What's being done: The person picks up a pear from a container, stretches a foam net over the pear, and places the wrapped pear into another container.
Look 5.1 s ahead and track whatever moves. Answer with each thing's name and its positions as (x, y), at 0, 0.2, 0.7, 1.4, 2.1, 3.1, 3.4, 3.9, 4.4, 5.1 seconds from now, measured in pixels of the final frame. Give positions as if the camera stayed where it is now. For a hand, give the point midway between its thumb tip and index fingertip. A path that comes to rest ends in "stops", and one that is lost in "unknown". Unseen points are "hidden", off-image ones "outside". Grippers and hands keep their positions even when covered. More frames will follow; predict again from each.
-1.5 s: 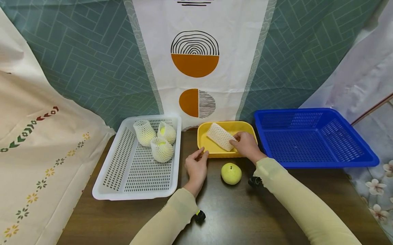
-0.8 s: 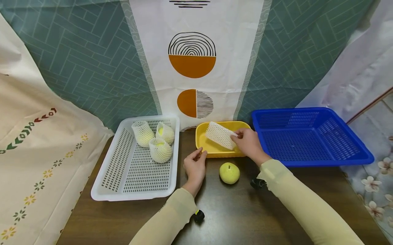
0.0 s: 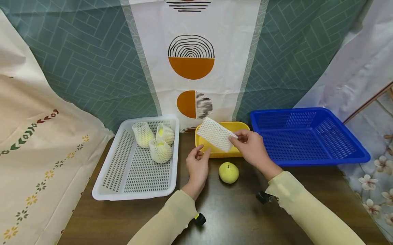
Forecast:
white foam net sleeve: (216, 134) (214, 134) (208, 131) (211, 141) (211, 148) (225, 156) (228, 160) (229, 165) stops
left hand: (206, 147) (212, 142) (208, 140) (215, 150) (211, 147) (217, 154) (220, 157) (221, 162) (220, 163) (216, 162)
right hand: (229, 137) (225, 140) (224, 149) (224, 144) (224, 144) (226, 147) (230, 155) (234, 164) (234, 166) (239, 161)

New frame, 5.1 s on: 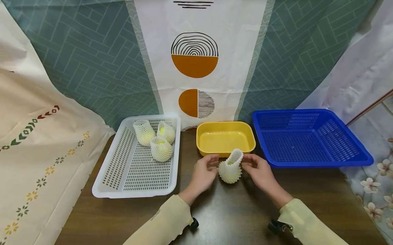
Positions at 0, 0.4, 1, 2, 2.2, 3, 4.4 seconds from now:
left hand: (217, 162) (220, 165) (222, 166) (210, 165) (211, 166) (210, 168) (222, 173)
right hand: (240, 161) (237, 167) (229, 175) (229, 172) (230, 171) (234, 173) (222, 175)

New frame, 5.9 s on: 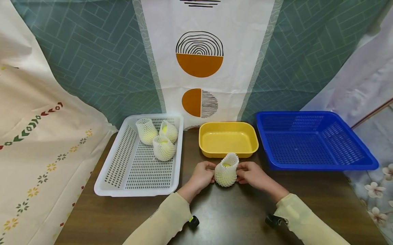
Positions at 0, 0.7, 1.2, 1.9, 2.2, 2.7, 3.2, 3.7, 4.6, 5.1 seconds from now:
white foam net sleeve: (227, 171) (227, 173) (227, 173) (227, 169) (227, 152) (228, 140) (228, 141) (227, 139) (218, 129) (218, 129)
yellow-green pear: (225, 176) (225, 176) (225, 176) (226, 175) (227, 161) (228, 147) (227, 147) (227, 145) (221, 136) (220, 136)
left hand: (214, 170) (212, 172) (212, 173) (225, 177) (225, 163) (214, 145) (213, 147) (215, 146) (213, 137) (212, 137)
right hand: (234, 171) (236, 173) (236, 172) (225, 174) (226, 159) (226, 145) (226, 145) (225, 146) (226, 140) (227, 143)

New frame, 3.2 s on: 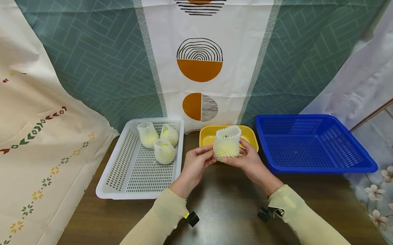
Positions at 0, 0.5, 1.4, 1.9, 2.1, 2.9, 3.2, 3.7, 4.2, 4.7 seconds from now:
white foam net sleeve: (227, 144) (226, 142) (217, 131) (217, 132) (217, 131) (219, 132) (217, 132) (218, 132) (219, 131) (221, 129)
yellow-green pear: (227, 150) (227, 148) (220, 139) (220, 139) (220, 139) (219, 138) (217, 138) (219, 139) (219, 138) (219, 133)
left hand: (213, 149) (215, 149) (213, 140) (212, 139) (212, 140) (216, 140) (215, 140) (216, 143) (214, 142) (211, 139)

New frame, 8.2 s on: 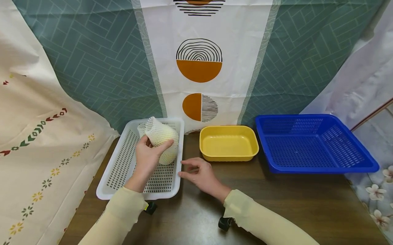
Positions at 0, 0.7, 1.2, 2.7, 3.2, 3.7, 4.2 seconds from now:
white foam net sleeve: (160, 134) (137, 129) (135, 137) (143, 149) (145, 152) stops
yellow-green pear: (164, 137) (141, 133) (137, 140) (145, 154) (146, 156) stops
left hand: (164, 137) (140, 133) (132, 138) (142, 152) (143, 154) (147, 154) (137, 143)

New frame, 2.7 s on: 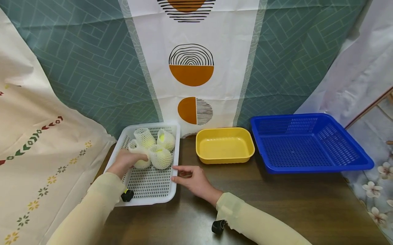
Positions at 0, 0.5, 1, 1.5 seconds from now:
left hand: (138, 156) (139, 158) (144, 159) (133, 148)

